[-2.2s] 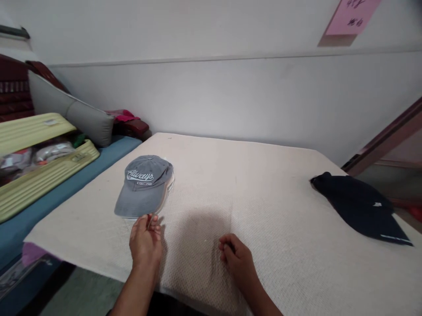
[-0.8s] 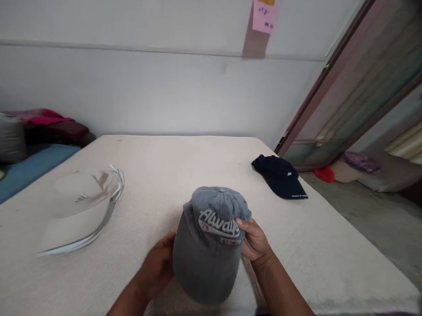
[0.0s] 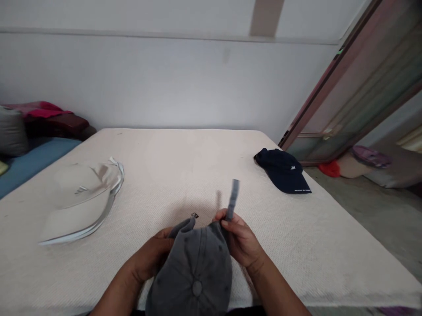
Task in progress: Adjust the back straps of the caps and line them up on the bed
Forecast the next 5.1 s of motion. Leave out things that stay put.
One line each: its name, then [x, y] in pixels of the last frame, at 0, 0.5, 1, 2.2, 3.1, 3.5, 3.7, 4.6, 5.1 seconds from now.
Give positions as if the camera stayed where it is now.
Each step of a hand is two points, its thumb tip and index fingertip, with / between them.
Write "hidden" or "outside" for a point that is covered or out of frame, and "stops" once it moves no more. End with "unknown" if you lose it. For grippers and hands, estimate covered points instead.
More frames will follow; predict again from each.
grey Always baseball cap: [194, 276] [192, 280] [199, 288] [195, 293] [196, 295] [197, 296] [198, 296] [198, 297] [199, 299]
left hand: [186, 246]/[188, 233] [181, 216]/[187, 217] [198, 229]/[199, 224] [194, 227]/[196, 229] [194, 225]/[196, 231] [196, 226]/[196, 233] [197, 227]/[196, 234] [200, 229]/[198, 232] [200, 235]/[201, 235]
right hand: [223, 222]/[219, 217] [226, 203]/[215, 207] [215, 216]/[212, 217] [201, 226]/[201, 239] [202, 226]/[204, 235] [201, 227]/[204, 238] [202, 230]/[204, 241] [201, 234]/[197, 228] [202, 234]/[203, 234]

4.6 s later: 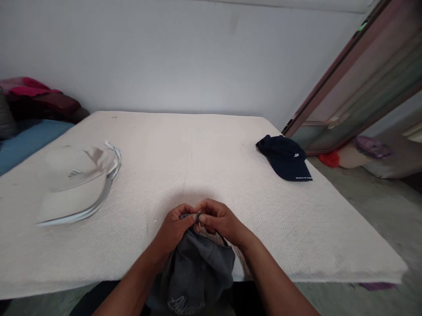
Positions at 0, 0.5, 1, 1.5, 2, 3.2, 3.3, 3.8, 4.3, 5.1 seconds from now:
left hand: [199, 213]/[197, 215] [200, 218]/[200, 219] [199, 218]/[197, 218] [201, 218]/[198, 220] [201, 218]/[199, 218] [203, 221]/[200, 219] [203, 221]/[200, 220] [205, 225]/[200, 223] stops
right hand: [200, 217]/[196, 212] [202, 217]/[202, 218] [210, 207]/[210, 204] [205, 218]/[204, 216] [206, 213]/[207, 212] [205, 218]/[206, 216] stops

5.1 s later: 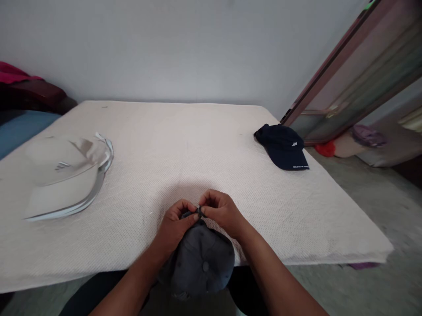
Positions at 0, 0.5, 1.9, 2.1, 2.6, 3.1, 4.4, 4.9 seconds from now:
right hand: [201, 210]/[202, 207] [202, 212]/[201, 210] [202, 210]/[203, 209] [202, 214]/[202, 211] [204, 215]/[202, 212] [203, 217]/[200, 214] [203, 218]/[199, 214] [202, 223]/[198, 219]

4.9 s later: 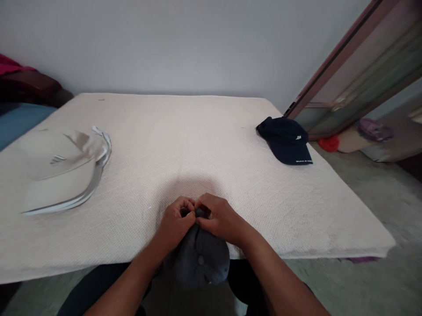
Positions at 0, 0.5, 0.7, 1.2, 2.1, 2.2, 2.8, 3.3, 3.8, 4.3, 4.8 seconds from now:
grey Always baseball cap: [199, 255] [198, 255] [199, 254] [198, 252] [198, 253] [198, 253] [200, 252] [201, 254] [202, 258] [203, 257] [214, 261]
left hand: [195, 213]/[192, 213] [193, 212]/[191, 212] [192, 212]/[190, 212] [194, 211]/[189, 212] [191, 209]/[192, 209] [192, 208]/[192, 211] [190, 207]/[188, 214] [195, 206]/[193, 213] [197, 209]/[191, 214] [197, 209]/[190, 212] [207, 231]/[212, 233]
right hand: [200, 218]/[197, 214] [199, 216]/[194, 211] [199, 215]/[195, 212] [198, 215]/[195, 210] [197, 213]/[194, 206] [196, 212]/[193, 206] [199, 210]/[198, 205] [201, 214]/[197, 210] [204, 211]/[201, 205] [197, 216]/[196, 209] [205, 198]/[207, 195]

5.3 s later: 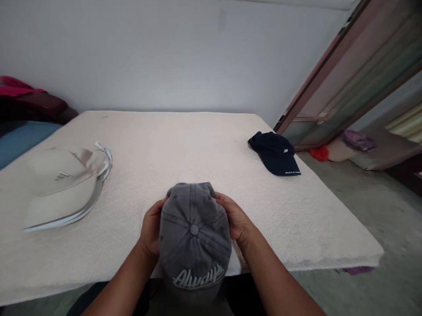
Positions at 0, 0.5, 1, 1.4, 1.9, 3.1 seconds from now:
grey Always baseball cap: [194, 246] [179, 234] [167, 210] [164, 213] [181, 232] [185, 229]
left hand: [169, 199]/[179, 206] [146, 203]/[152, 199] [123, 188]/[132, 184] [132, 204]/[142, 195] [155, 203]/[166, 202] [157, 194]/[175, 188]
right hand: [211, 199]/[205, 197] [217, 187]/[208, 194] [204, 206]/[204, 201] [202, 207]/[199, 208] [213, 199]/[203, 192] [215, 190]/[206, 186]

